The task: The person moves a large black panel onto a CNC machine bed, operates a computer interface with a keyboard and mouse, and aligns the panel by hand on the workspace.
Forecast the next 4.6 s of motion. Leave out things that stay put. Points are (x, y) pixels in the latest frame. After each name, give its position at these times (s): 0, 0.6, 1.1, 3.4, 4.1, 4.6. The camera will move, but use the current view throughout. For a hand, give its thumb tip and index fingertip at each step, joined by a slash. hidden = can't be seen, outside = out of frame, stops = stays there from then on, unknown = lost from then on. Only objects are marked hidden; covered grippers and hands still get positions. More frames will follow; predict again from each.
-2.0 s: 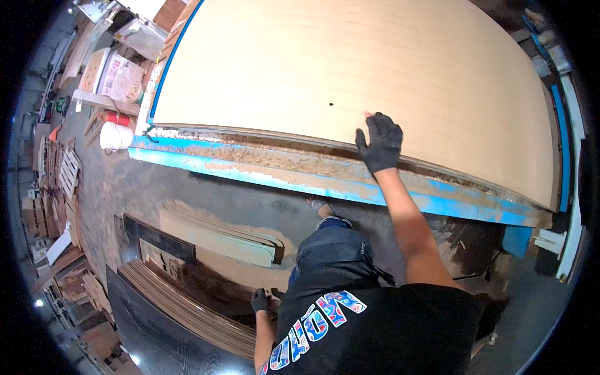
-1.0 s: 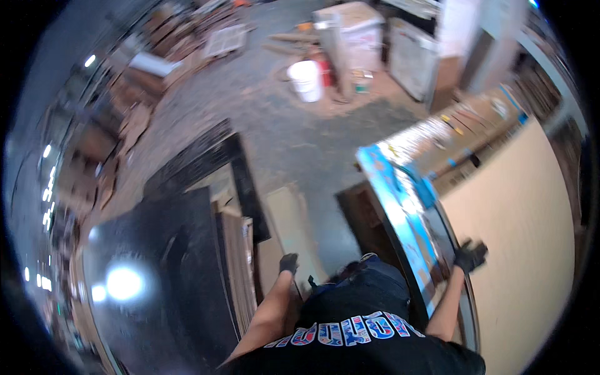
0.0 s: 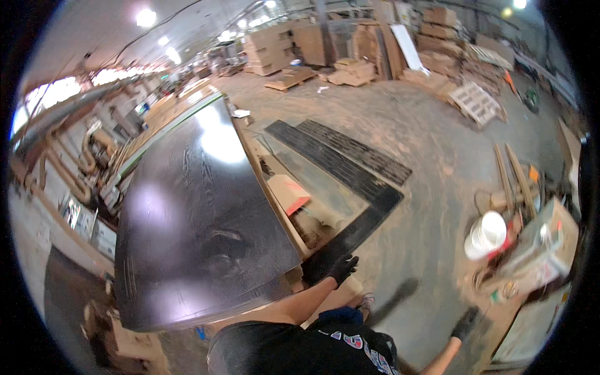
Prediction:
large black wood-grain panel: (192, 220) (199, 225) (194, 222) (281, 362) outside outside
left hand: (356, 258)/(355, 258) (296, 249)/(303, 245) (270, 265)/(281, 260) outside unknown
right hand: (448, 312)/(455, 304) (397, 236)/(393, 229) (387, 201)/(380, 196) (315, 195)/(309, 200) (333, 249)/(326, 260) (364, 374)/outside

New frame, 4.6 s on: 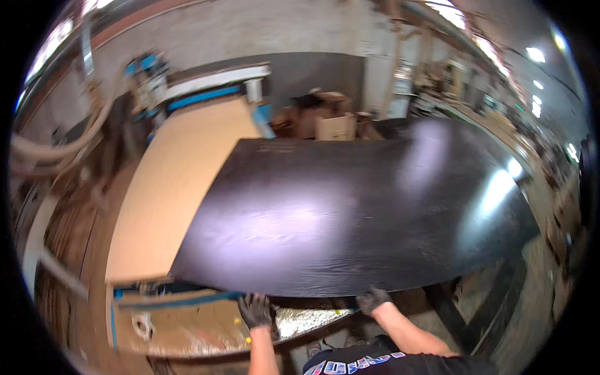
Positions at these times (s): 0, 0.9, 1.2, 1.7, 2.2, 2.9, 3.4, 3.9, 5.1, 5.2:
large black wood-grain panel: (361, 211) (446, 216) (455, 208) (501, 198) (466, 206) (468, 224) (432, 251) (396, 309) (169, 235) (145, 229)
left hand: (240, 295)/(250, 290) (331, 279)/(336, 277) (357, 265)/(360, 266) (366, 265)/(366, 265) (437, 291)/(434, 300) (396, 295)/(389, 298) (430, 322)/(426, 316) outside (183, 340)/(182, 333) (173, 336)/(171, 329)
right hand: (373, 281)/(364, 282) (445, 294)/(432, 292) (462, 283)/(454, 279) (510, 247)/(509, 246) (513, 241)/(512, 243) (507, 236)/(499, 237) (460, 270)/(448, 272) (434, 259)/(418, 261) (246, 319)/(234, 321) (241, 335)/(236, 336)

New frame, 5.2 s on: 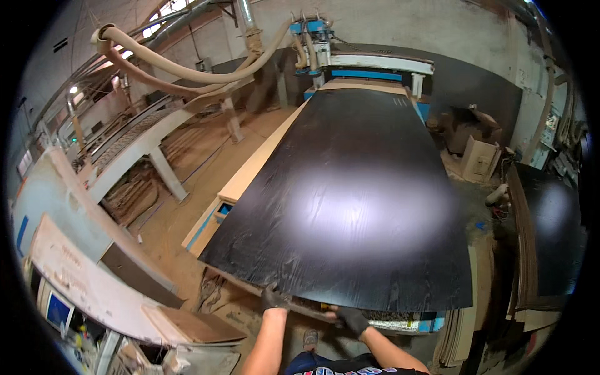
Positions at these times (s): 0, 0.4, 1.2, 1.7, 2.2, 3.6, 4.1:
large black wood-grain panel: (352, 183) (323, 173) (326, 165) (322, 169) (328, 170) (256, 239) (256, 239)
left hand: (279, 281)/(280, 274) (263, 268)/(262, 261) (285, 221)/(291, 224) (312, 230)/(312, 228) (332, 209)/(322, 199) outside unknown
right hand: (343, 310)/(336, 308) (392, 315)/(394, 294) (391, 251)/(394, 233) (374, 235)/(378, 221) (373, 237)/(375, 221) (198, 348)/(187, 343) (133, 369)/(125, 362)

